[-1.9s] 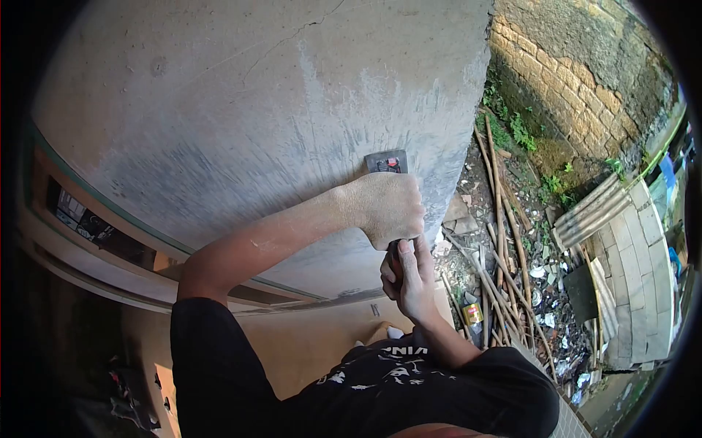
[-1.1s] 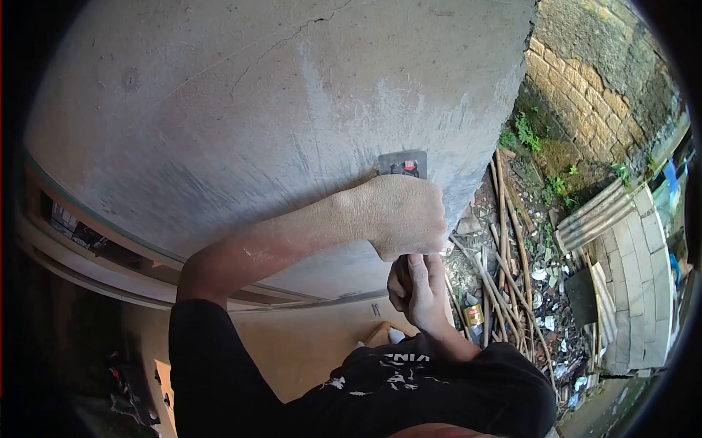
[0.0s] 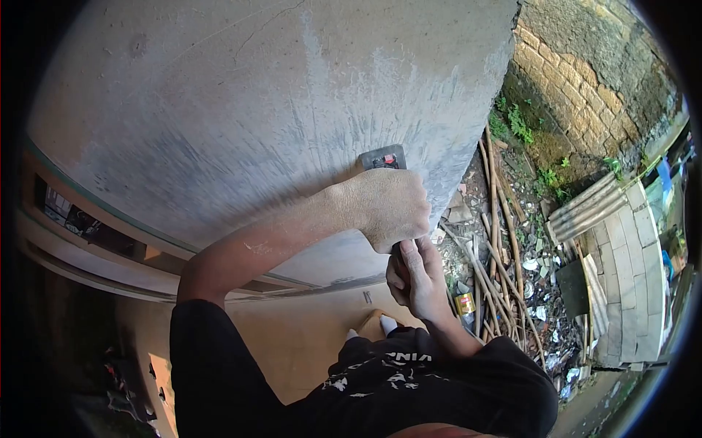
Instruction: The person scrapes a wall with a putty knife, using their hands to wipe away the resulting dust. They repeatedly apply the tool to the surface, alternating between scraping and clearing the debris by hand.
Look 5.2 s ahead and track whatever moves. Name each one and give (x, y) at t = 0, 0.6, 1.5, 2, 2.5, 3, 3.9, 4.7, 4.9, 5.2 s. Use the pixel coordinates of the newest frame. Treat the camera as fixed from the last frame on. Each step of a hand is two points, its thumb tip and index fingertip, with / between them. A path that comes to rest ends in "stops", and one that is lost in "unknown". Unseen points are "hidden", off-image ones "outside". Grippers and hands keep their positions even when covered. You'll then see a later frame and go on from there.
putty knife with black and red handle: (392, 208) (354, 286) (265, 306) (267, 305) (276, 277) (287, 271) (290, 271) (274, 258) (293, 274) (285, 263)
left hand: (383, 230)/(388, 218) (366, 299)/(366, 288) (271, 331)/(269, 313) (277, 328)/(283, 319) (278, 291)/(286, 306) (288, 280)/(295, 297) (291, 278)/(304, 298) (277, 268)/(292, 289) (296, 281)/(306, 295) (294, 275)/(296, 294)
right hand: (407, 235)/(395, 244) (369, 298)/(373, 301) (268, 321)/(278, 310) (261, 300)/(259, 300) (263, 253)/(266, 259) (271, 243)/(276, 252) (274, 244)/(277, 252) (253, 229)/(259, 242) (280, 246)/(283, 257) (268, 235)/(275, 250)

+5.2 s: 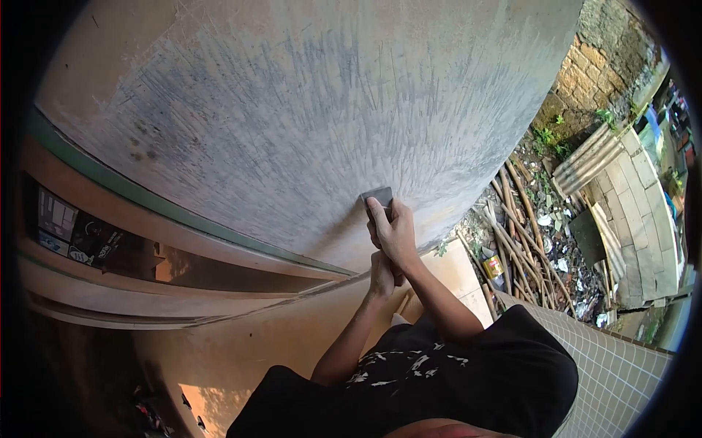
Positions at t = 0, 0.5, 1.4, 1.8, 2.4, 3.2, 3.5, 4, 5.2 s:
putty knife with black and red handle: (385, 232) (404, 259) (419, 230) (423, 198) (420, 230) (426, 230) (424, 228) (428, 230) (428, 223)
left hand: (390, 245)/(395, 265) (400, 264)/(411, 284) (409, 240)/(431, 249) (420, 213)/(433, 217) (424, 231)/(429, 232) (417, 240)/(430, 257) (414, 240)/(429, 259) (420, 235)/(435, 242) (421, 228)/(438, 243)
right hand: (370, 201)/(378, 218) (403, 230)/(400, 236) (412, 203)/(416, 217) (416, 170)/(421, 189) (410, 202)/(413, 223) (419, 203)/(419, 211) (418, 200)/(420, 212) (419, 202)/(421, 215) (421, 195)/(423, 208)

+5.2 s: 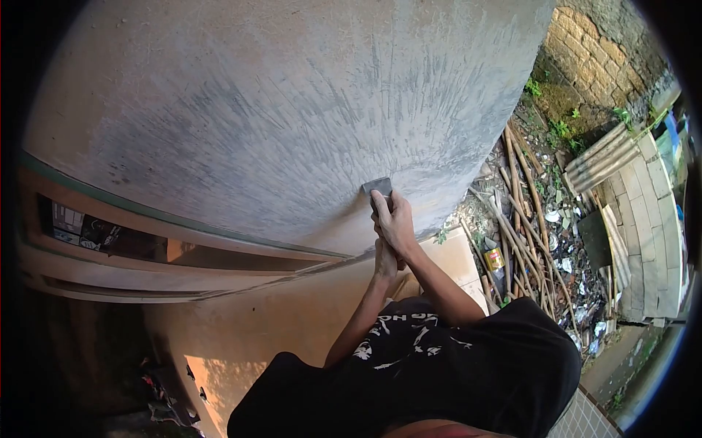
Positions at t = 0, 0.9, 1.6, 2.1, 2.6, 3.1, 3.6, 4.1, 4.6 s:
putty knife with black and red handle: (386, 221) (391, 226) (413, 219) (406, 211) (404, 212) (406, 220) (404, 218) (394, 209) (402, 218)
left hand: (382, 225)/(401, 241) (392, 229)/(406, 237) (413, 222)/(425, 229) (405, 218)/(416, 221) (408, 220)/(419, 230) (403, 225)/(416, 244) (400, 223)/(417, 235) (396, 216)/(410, 225) (398, 222)/(415, 239)
right hand: (375, 194)/(378, 207) (379, 199)/(381, 210) (403, 189)/(405, 203) (394, 184)/(398, 200) (391, 185)/(396, 200) (394, 191)/(399, 208) (390, 190)/(392, 204) (381, 182)/(384, 198) (388, 187)/(396, 204)

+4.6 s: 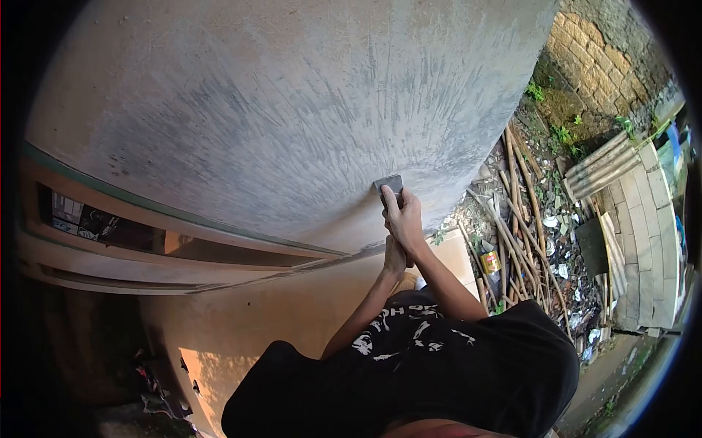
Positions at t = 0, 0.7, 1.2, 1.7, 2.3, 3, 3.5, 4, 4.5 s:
putty knife with black and red handle: (397, 218) (395, 230) (395, 234) (392, 232) (382, 228) (384, 232) (389, 231) (386, 225) (398, 232)
left hand: (394, 222)/(409, 239) (400, 236)/(407, 249) (391, 235)/(399, 257) (388, 237)/(399, 256) (384, 232)/(393, 251) (388, 238)/(393, 255) (391, 234)/(398, 253) (392, 230)/(404, 240) (401, 237)/(407, 253)
right hand: (384, 187)/(392, 204) (385, 204)/(388, 218) (386, 205)/(386, 214) (381, 204)/(384, 221) (369, 204)/(376, 221) (371, 204)/(375, 224) (377, 203)/(380, 221) (371, 195)/(376, 215) (389, 202)/(391, 220)

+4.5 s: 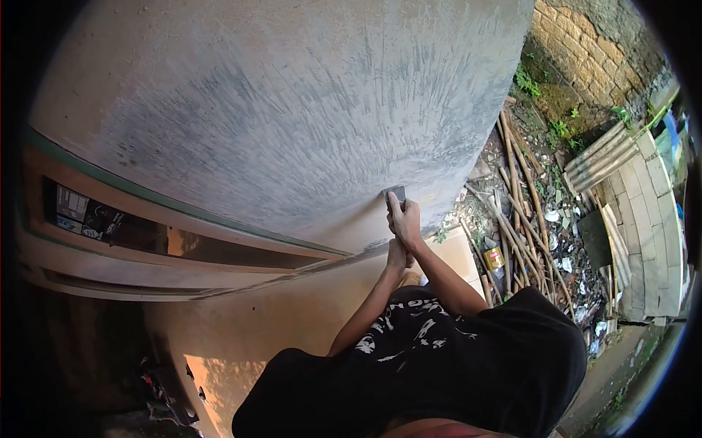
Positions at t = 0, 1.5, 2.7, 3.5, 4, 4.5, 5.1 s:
putty knife with black and red handle: (400, 223) (406, 228) (406, 218) (409, 220) (412, 214) stops
left hand: (403, 229)/(410, 245) (404, 232)/(411, 251) (398, 236)/(420, 227) (398, 236)/(418, 235) unknown
right hand: (390, 193)/(393, 211) (396, 198)/(395, 215) (408, 225)/(403, 238) (409, 226)/(406, 240) (411, 219)/(411, 235) (415, 222)/(419, 240) (416, 220)/(418, 237)

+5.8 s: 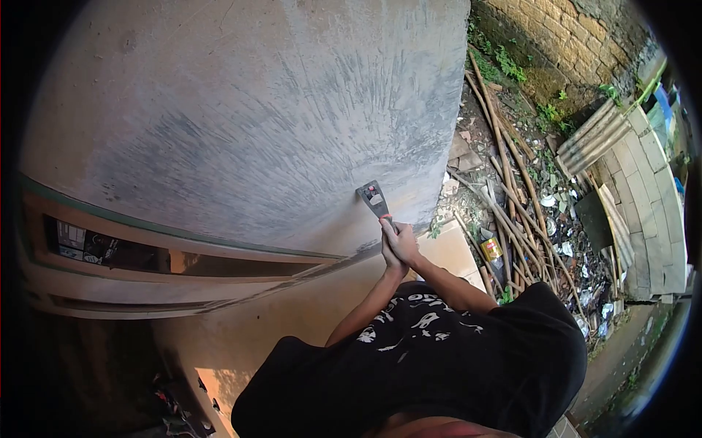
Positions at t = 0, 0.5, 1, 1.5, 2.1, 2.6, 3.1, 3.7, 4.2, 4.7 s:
putty knife with black and red handle: (384, 216) (380, 204) (392, 214) (389, 211) (386, 207) (379, 201) (381, 208) stops
left hand: (381, 222)/(402, 223) (382, 232)/(402, 225) (386, 227)/(401, 218) (385, 211)/(403, 215) (381, 205)/(396, 221) (377, 198)/(393, 215) (376, 203)/(389, 223) (379, 210)/(392, 228) (395, 220)/(399, 225) (390, 219)/(396, 225)
right hand: (382, 220)/(388, 236) (380, 212)/(386, 228) (394, 222)/(392, 219) (389, 224)/(389, 216) (388, 221)/(387, 216) (382, 216)/(381, 211) (382, 221)/(380, 217) (385, 224)/(384, 221) (385, 223)/(384, 227) (382, 221)/(381, 228)

